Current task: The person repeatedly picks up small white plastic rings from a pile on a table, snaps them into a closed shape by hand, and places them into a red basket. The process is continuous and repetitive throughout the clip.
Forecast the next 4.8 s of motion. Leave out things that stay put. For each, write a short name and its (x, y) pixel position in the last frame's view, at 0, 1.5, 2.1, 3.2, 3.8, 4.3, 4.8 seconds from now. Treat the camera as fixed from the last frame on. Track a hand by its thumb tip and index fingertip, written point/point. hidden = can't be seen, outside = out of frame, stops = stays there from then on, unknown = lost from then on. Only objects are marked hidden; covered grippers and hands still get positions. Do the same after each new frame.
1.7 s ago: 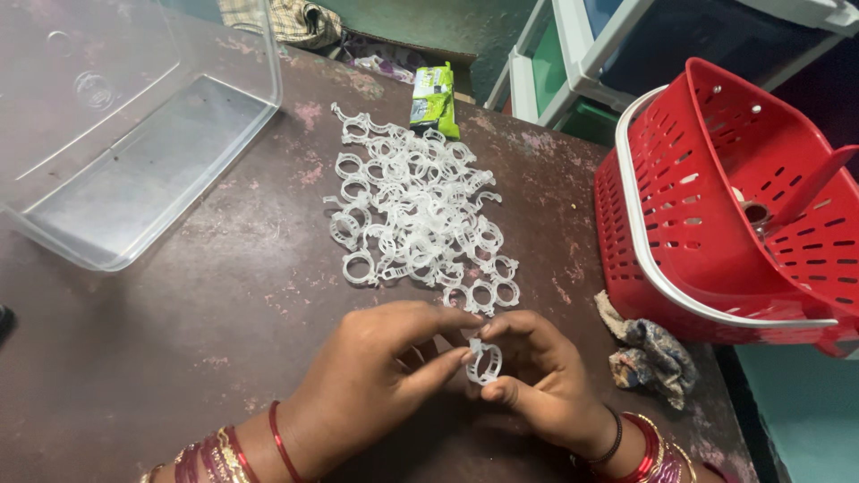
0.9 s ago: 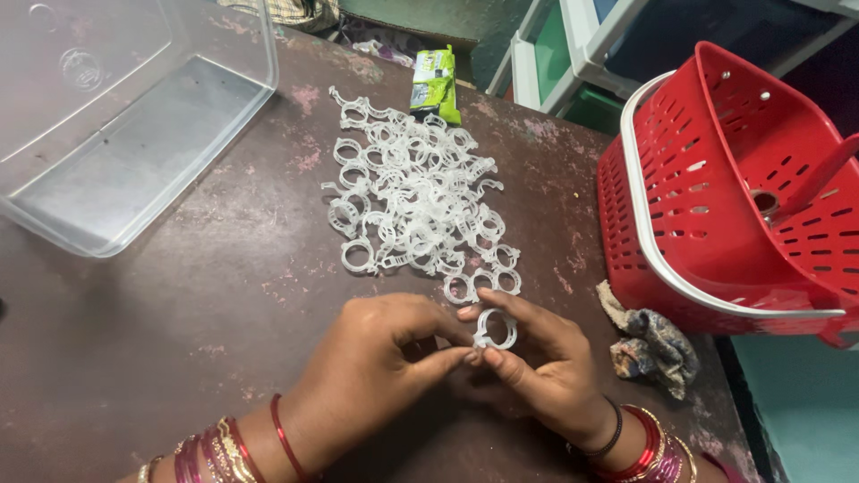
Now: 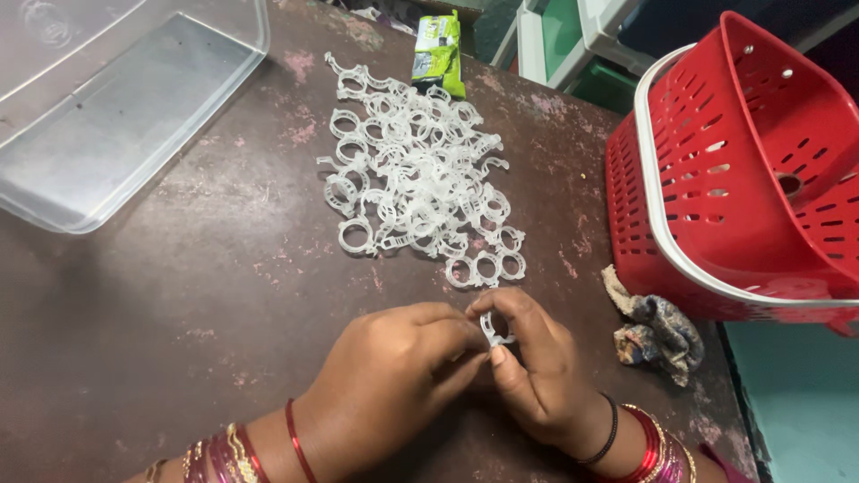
white plastic ring clip: (495, 330) (498, 334) (497, 316) (504, 337) (493, 331) (477, 345) (470, 349)
left hand: (480, 361)/(472, 349) (471, 340)/(478, 309) (466, 345)/(457, 326) (494, 381)/(484, 371) (479, 354)/(488, 311) (467, 335)/(465, 320) (463, 341)/(469, 326)
right hand: (495, 349)/(484, 301) (485, 363)/(494, 302) (488, 346)/(496, 286) (502, 351)/(502, 305) (510, 342)/(483, 314) (498, 340)/(491, 311) (485, 344)/(481, 331)

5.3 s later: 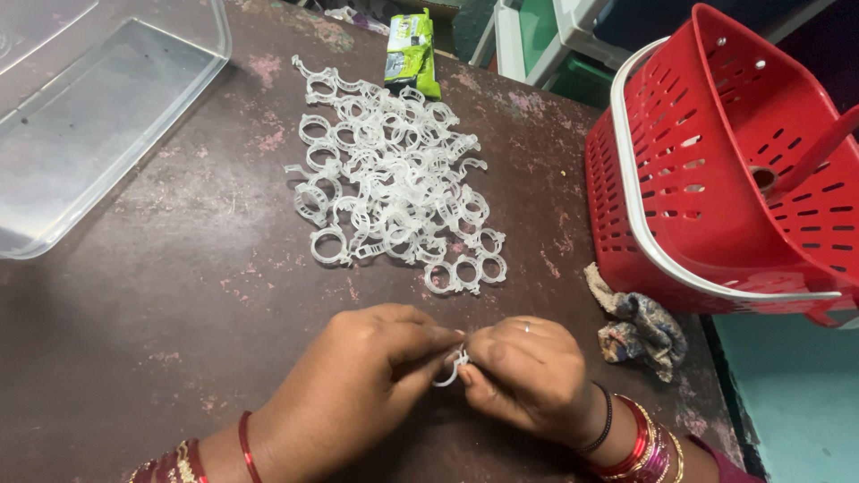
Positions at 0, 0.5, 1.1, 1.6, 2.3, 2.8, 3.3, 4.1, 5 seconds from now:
white plastic ring clip: (448, 368) (466, 356) (461, 363) (464, 391) (451, 351) (440, 397) (435, 358) (455, 357) (469, 357)
left hand: (443, 365)/(456, 339) (457, 384)/(476, 325) (440, 375)/(467, 333) (450, 396)/(472, 356) (437, 362)/(472, 310) (447, 381)/(437, 366) (424, 332)/(431, 321) (457, 378)/(442, 370) (458, 369)/(453, 368)
right hand: (461, 369)/(470, 353) (483, 341)/(475, 323) (488, 365)/(474, 332) (487, 385)/(482, 363) (486, 364)/(490, 349) (461, 373)/(464, 351) (482, 336)/(485, 326) (444, 390)/(451, 315) (464, 379)/(475, 343)

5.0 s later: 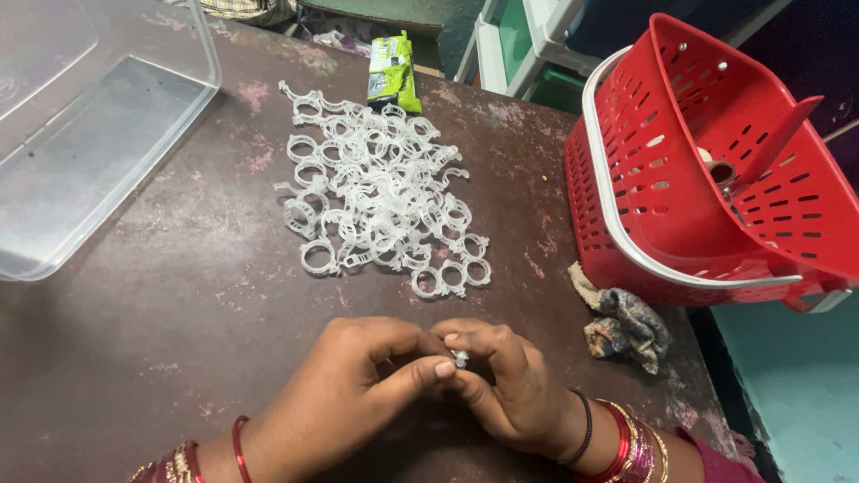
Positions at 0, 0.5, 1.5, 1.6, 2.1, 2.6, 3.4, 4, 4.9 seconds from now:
white plastic ring clip: (459, 358) (461, 366) (482, 386) (481, 379) (577, 335) (523, 227) (505, 240) (455, 353) (450, 362)
left hand: (443, 367)/(439, 368) (429, 373)/(441, 358) (426, 385)/(436, 370) (426, 385)/(435, 371) (412, 367)/(437, 336) (416, 366)/(435, 344) (419, 375)/(433, 355) (442, 381)/(451, 326) (451, 392)/(456, 336)
right hand: (450, 377)/(458, 342) (444, 387)/(454, 349) (476, 398)/(473, 367) (480, 395)/(472, 361) (551, 336)/(553, 334) (678, 224)/(682, 186) (510, 254)/(516, 215) (466, 355)/(470, 320) (479, 358)/(481, 337)

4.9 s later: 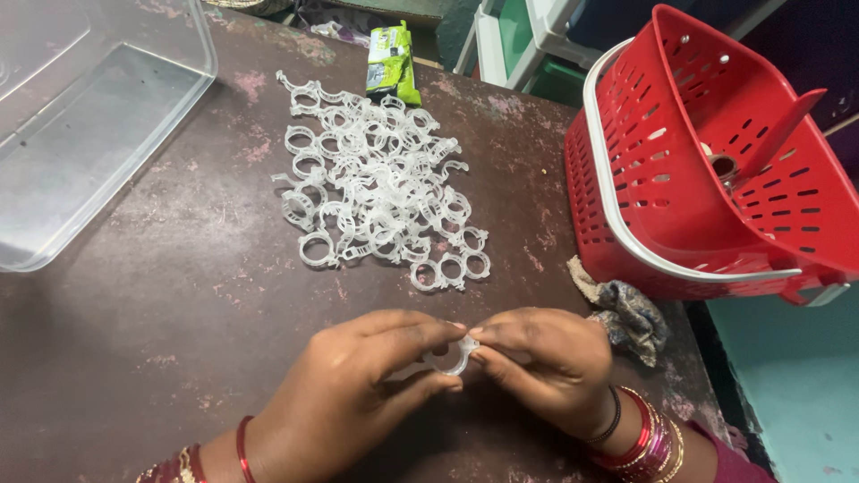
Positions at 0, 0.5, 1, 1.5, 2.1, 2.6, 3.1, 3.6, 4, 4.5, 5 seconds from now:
white plastic ring clip: (450, 356) (524, 311) hidden hidden hidden hidden hidden hidden hidden hidden hidden
white plastic ring clip: (475, 264) (475, 264) (475, 264) (485, 270) (458, 337) (457, 358) (459, 394) (469, 399) (466, 363) (449, 358) (476, 367)
left hand: (450, 386)/(456, 330) (434, 349)/(446, 291) (427, 367)/(451, 342) (431, 371)/(447, 353) (433, 344)/(443, 311) (436, 367)/(427, 356) (456, 396)/(449, 371) (450, 382)/(441, 372) (448, 359)/(442, 349) (445, 372)/(432, 356) (455, 398)/(440, 372)
right hand: (478, 352)/(481, 332) (560, 305)/(571, 289) (780, 227)/(762, 230) (483, 296)/(483, 270) (494, 348)/(484, 343) (474, 374)/(469, 346) (479, 388)/(464, 352) (485, 409)/(460, 361) (476, 385)/(462, 333) (468, 390)/(462, 338) (473, 358)/(478, 348)

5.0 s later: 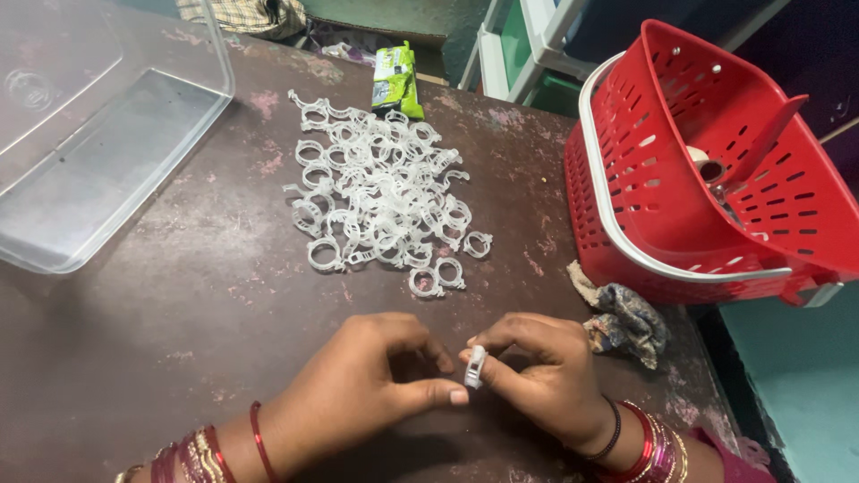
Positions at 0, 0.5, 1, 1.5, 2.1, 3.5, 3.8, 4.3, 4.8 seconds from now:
white plastic ring clip: (475, 366) (459, 363) (461, 382) (462, 379) (466, 361) (453, 371) (450, 354) (463, 350) (464, 351)
left hand: (454, 396)/(441, 372) (440, 388)/(431, 370) (442, 399)/(441, 381) (441, 395)/(447, 369) (441, 371)/(431, 359) (442, 364)/(436, 351) (432, 347)/(440, 314) (449, 354)/(452, 327) (449, 382)/(475, 323)
right hand: (473, 358)/(478, 348) (472, 368)/(463, 353) (478, 362)/(480, 398) (488, 365)/(486, 390) (486, 343)/(479, 369) (478, 360)/(485, 358) (479, 375)/(480, 327) (480, 375)/(490, 347) (482, 372)/(492, 327)

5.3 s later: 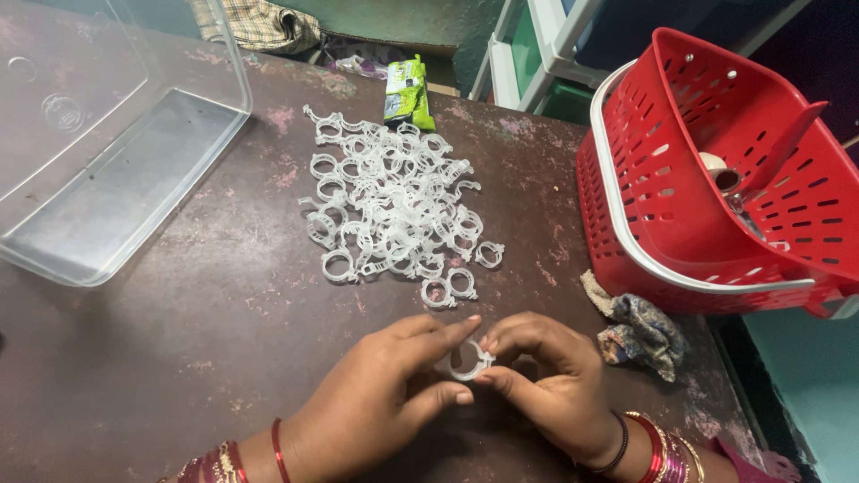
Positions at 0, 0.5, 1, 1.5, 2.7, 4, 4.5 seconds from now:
white plastic ring clip: (490, 255) (490, 255) (490, 255) (490, 255) (490, 255) (476, 361) (468, 383)
left hand: (456, 397)/(475, 322) (459, 394)/(466, 336) (459, 392)/(468, 335) (430, 377)/(465, 329) (450, 372)/(438, 371) (454, 381)/(471, 318) (462, 371)/(464, 346)
right hand: (485, 377)/(492, 351) (488, 365)/(489, 352) (490, 364)/(490, 342) (488, 377)/(488, 347) (622, 291)/(623, 272) (511, 379)/(497, 346) (500, 409)/(482, 370)

